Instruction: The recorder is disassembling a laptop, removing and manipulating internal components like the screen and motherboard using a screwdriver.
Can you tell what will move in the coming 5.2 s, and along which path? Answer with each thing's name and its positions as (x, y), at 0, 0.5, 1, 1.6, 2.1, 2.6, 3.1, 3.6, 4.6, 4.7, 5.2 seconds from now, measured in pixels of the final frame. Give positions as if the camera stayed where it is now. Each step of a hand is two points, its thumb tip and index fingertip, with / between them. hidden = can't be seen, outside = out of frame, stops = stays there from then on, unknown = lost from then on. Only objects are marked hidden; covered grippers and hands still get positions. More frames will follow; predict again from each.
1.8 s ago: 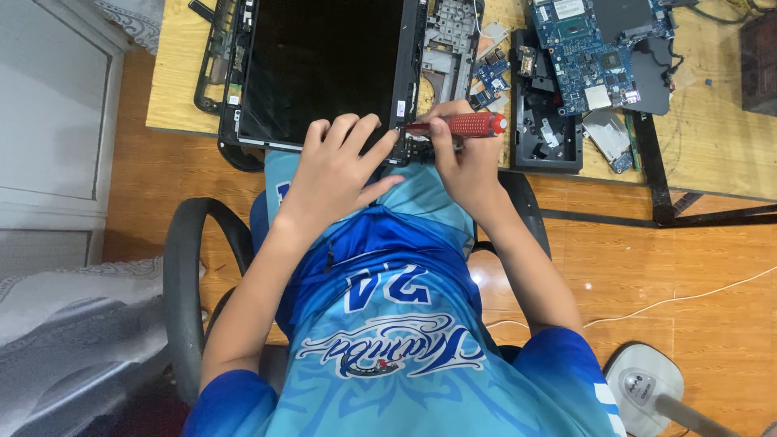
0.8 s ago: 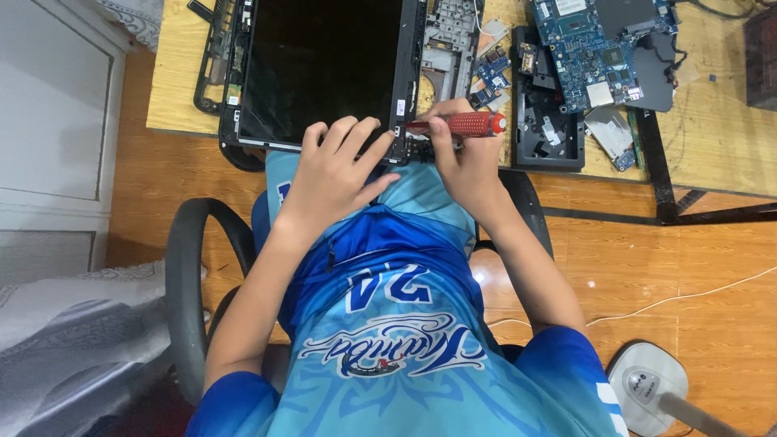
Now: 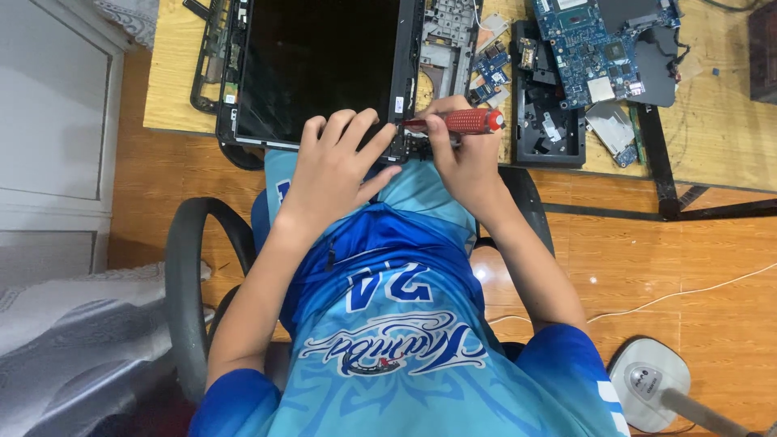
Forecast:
red screwdriver: (459, 121) (458, 122) (456, 123) (458, 124) (457, 126) (459, 122) (461, 135) (477, 139) (613, 133) (610, 131) (602, 130)
left hand: (394, 169)/(389, 125) (393, 170)/(387, 129) (389, 170)/(389, 130) (393, 174)/(392, 130) (385, 173)/(388, 131) (384, 171)/(384, 129) (381, 184)/(370, 137) (383, 177)/(369, 137) (509, 172)/(512, 141) stops
right hand: (429, 113)/(429, 118) (428, 114)/(428, 118) (424, 117)/(426, 119) (431, 115)/(429, 119) (426, 119)/(427, 120) (430, 112)/(429, 117) (431, 128)/(430, 132) (449, 130)/(446, 129) (594, 110)/(599, 110) (593, 110)/(596, 115) (584, 108)/(586, 110)

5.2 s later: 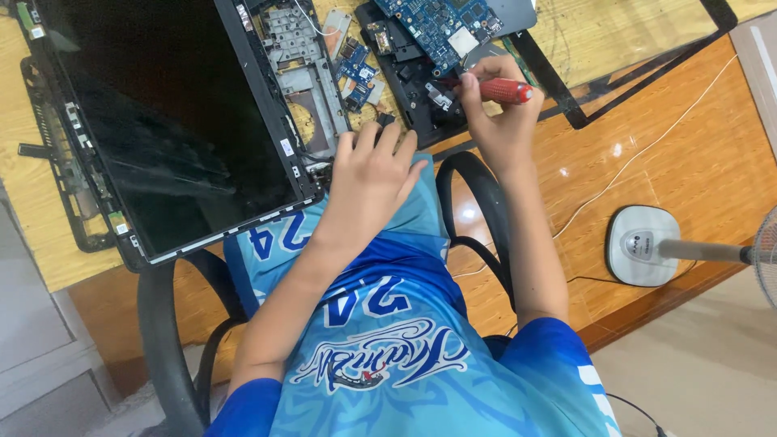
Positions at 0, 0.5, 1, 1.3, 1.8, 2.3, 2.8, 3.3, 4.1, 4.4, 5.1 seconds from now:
red screwdriver: (492, 89) (499, 92) (519, 92) (523, 91) (404, 163) (344, 208) (340, 217) (341, 220) (333, 224) (330, 226) (348, 188)
tiny screw: hidden hidden hidden hidden hidden (243, 143) (234, 158) (236, 153) (233, 161) (230, 162) (245, 153)
left hand: (421, 166)/(411, 137) (412, 142)/(406, 120) (426, 86)/(428, 89) (404, 92)/(412, 83) (264, 121)/(277, 113) (231, 154)/(248, 141) (217, 157)/(234, 149) (223, 160)/(235, 139) (219, 170)/(236, 152) (219, 172)/(235, 156) (241, 167)/(239, 155)
right hand: (465, 74)/(469, 74) (472, 75)/(479, 77) (494, 71)/(500, 76) (497, 70)/(503, 74) (384, 166)/(386, 144) (317, 207)/(315, 190) (310, 212)/(306, 202) (310, 213)/(305, 200) (304, 224)/(303, 209) (299, 227)/(299, 212) (321, 190)/(311, 179)

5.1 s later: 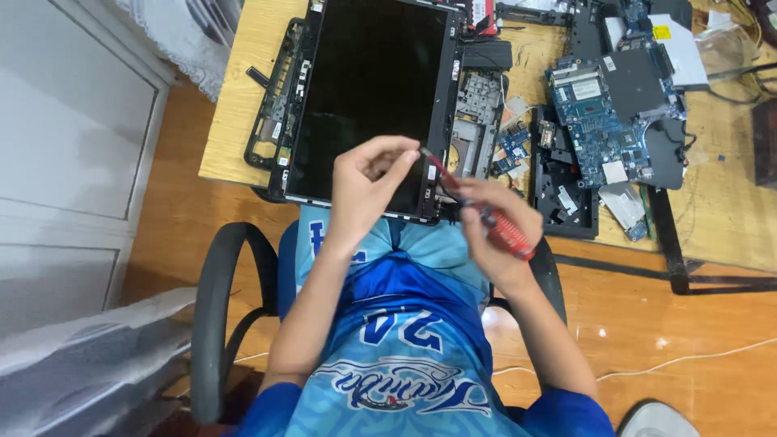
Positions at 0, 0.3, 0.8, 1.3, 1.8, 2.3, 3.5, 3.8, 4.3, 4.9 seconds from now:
red screwdriver: (488, 215) (527, 179) (513, 183) (512, 183) (512, 184) (513, 184) (515, 180) (514, 177) (517, 176) (521, 178)
left hand: (412, 156)/(414, 147) (424, 175)/(423, 171) (432, 180)/(433, 174) (431, 179)/(431, 176) (424, 179)/(426, 175) (430, 173)/(430, 173) (425, 180)/(420, 171) (428, 169)/(419, 165) (426, 174)/(422, 173) (425, 172)/(420, 166)
right hand: (464, 205)/(464, 193) (513, 168)/(514, 156) (494, 174)/(495, 162) (495, 173)/(494, 162) (493, 175)/(493, 162) (495, 175)/(493, 163) (498, 171)/(496, 159) stops

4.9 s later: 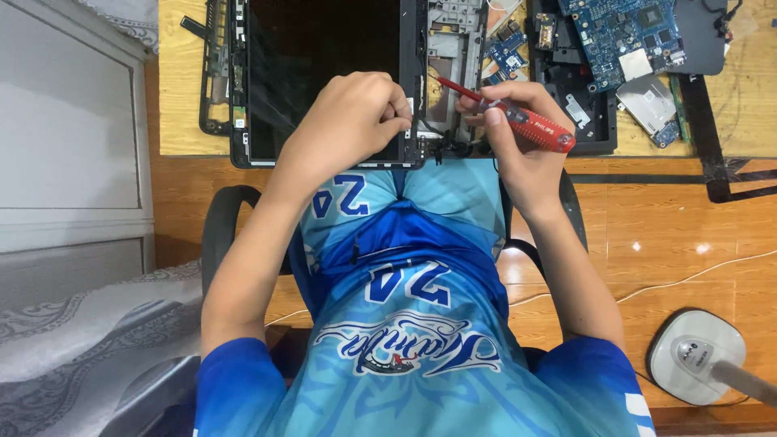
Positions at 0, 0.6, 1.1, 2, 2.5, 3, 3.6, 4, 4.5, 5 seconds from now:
red screwdriver: (515, 117) (517, 113) (519, 117) (516, 120) (496, 129) (505, 119) (481, 132) (501, 121) (498, 122) (497, 112)
black laptop screen assembly: (328, 53) (328, 53) (328, 53) (328, 53) (328, 53) (328, 53) (320, 76) stops
left hand: (405, 125)/(398, 119) (377, 137)/(396, 120) (404, 123)/(403, 120) (404, 130)/(397, 121) (398, 135)/(399, 127) (404, 171)/(398, 136) (365, 176)/(384, 151) (381, 170)/(393, 138) (395, 182)/(390, 139) (398, 175)/(393, 121)
right hand: (488, 109)/(488, 94) (491, 107)/(491, 91) (495, 109)/(493, 93) (492, 113)/(490, 97) (472, 126)/(466, 112) (480, 107)/(472, 113) (447, 130)/(450, 125) (485, 109)/(484, 101) (474, 107)/(469, 116) (484, 98)/(473, 103)

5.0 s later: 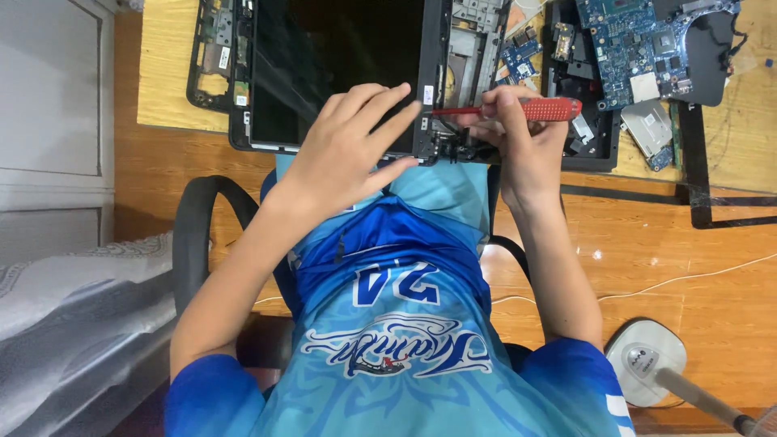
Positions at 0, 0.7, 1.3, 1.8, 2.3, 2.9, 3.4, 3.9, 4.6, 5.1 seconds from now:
red screwdriver: (516, 109) (519, 126) (517, 129) (465, 157) (453, 161) (441, 161) (441, 160) (442, 149) (453, 154) (497, 130)
black laptop screen assembly: (341, 53) (325, 56) (329, 51) (337, 37) outside (352, 4) outside (351, 2) (342, 33) (339, 40)
left hand: (410, 165)/(412, 107) (392, 156)/(388, 114) (395, 159)/(391, 119) (398, 161)/(395, 123) (405, 162)/(403, 127) (407, 160)/(406, 125) (408, 160)/(405, 124) (408, 163)/(406, 127) (410, 165)/(404, 134) (409, 166)/(403, 135)
right hand: (505, 94)/(492, 97) (500, 110)/(488, 109) (497, 113)/(486, 111) (452, 163)/(430, 115) (439, 175)/(429, 117) (438, 172)/(433, 117) (441, 170)/(435, 114) (438, 159)/(446, 132) (458, 157)/(440, 124) (462, 139)/(461, 120)

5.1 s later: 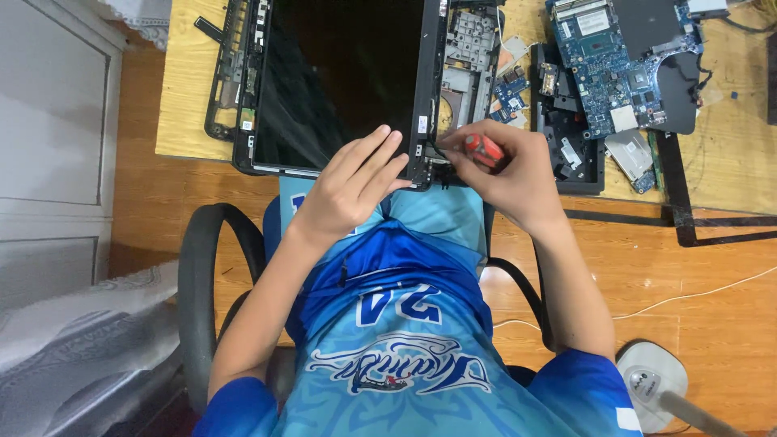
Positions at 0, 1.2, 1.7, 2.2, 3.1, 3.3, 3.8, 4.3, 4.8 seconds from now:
red screwdriver: (483, 149) (450, 126) (481, 109) (472, 162) (459, 179) (459, 184) (448, 183) (444, 168) (430, 141)
left hand: (405, 183)/(399, 155) (388, 191)/(389, 158) (398, 170)/(397, 146) (416, 142)/(429, 139) (413, 160)/(417, 157) (414, 166)/(417, 163) (413, 170)/(417, 171) (405, 164)/(401, 147) (388, 183)/(405, 155)
right hand: (452, 158)/(451, 141) (446, 127)/(436, 97) (456, 112)/(452, 96) (426, 138)/(426, 129) (435, 171)/(429, 154) (433, 176)/(431, 163) (442, 191)/(433, 166) (444, 174)/(435, 152) (439, 143)/(436, 126)

